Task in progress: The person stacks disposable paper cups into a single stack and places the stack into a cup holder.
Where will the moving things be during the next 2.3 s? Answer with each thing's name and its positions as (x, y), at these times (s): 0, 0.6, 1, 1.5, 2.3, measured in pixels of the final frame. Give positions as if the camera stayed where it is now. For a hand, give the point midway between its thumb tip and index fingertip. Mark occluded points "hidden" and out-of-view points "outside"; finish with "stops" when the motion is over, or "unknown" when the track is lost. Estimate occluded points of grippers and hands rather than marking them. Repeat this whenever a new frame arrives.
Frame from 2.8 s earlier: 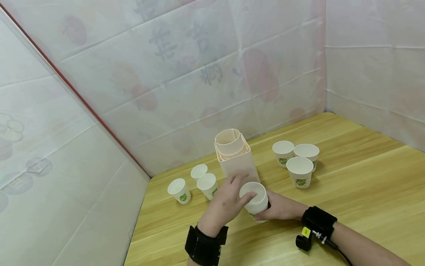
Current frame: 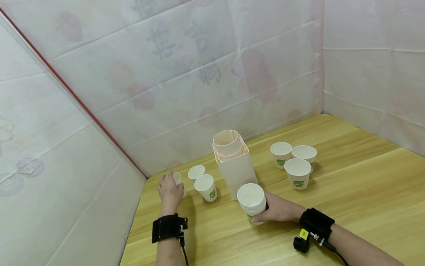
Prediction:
white paper cup with green logo: (176, 182) (183, 170) (194, 167) (210, 171) (233, 176)
left hand: (177, 180) (184, 167) (196, 162) (213, 164) (238, 170)

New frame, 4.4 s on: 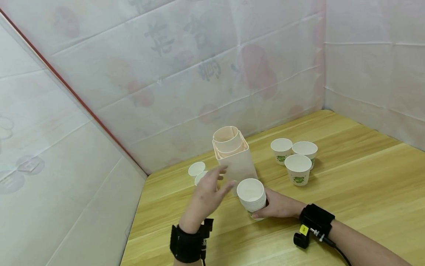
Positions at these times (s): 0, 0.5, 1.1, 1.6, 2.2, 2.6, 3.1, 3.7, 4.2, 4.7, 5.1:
white paper cup with green logo: (201, 178) (201, 178) (208, 184) (209, 183) (208, 178) (210, 173) (219, 172) (243, 178) (252, 187) (255, 192) (255, 192)
left hand: (236, 175) (205, 169) (211, 178) (211, 176) (211, 172) (213, 168) (222, 166) (248, 172) (258, 184) (262, 191) (261, 191)

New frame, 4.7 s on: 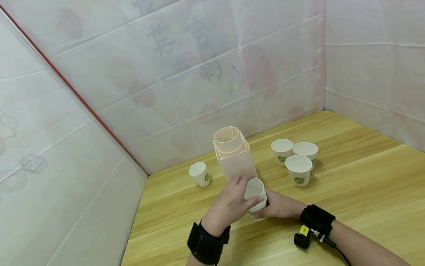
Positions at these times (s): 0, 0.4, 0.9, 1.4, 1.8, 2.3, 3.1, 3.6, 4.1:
white paper cup with green logo: (200, 174) (200, 174) (200, 174) (200, 174) (200, 174) (189, 174) (183, 172) (170, 164) (180, 164)
left hand: (262, 191) (262, 191) (226, 170) (197, 165) (194, 168) (198, 171) (195, 167) (193, 158) (203, 159)

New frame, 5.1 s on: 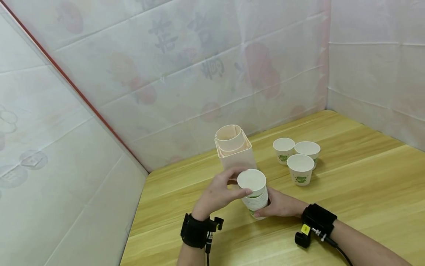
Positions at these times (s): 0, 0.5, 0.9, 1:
right hand: (255, 203) (255, 204) (260, 204) (265, 203)

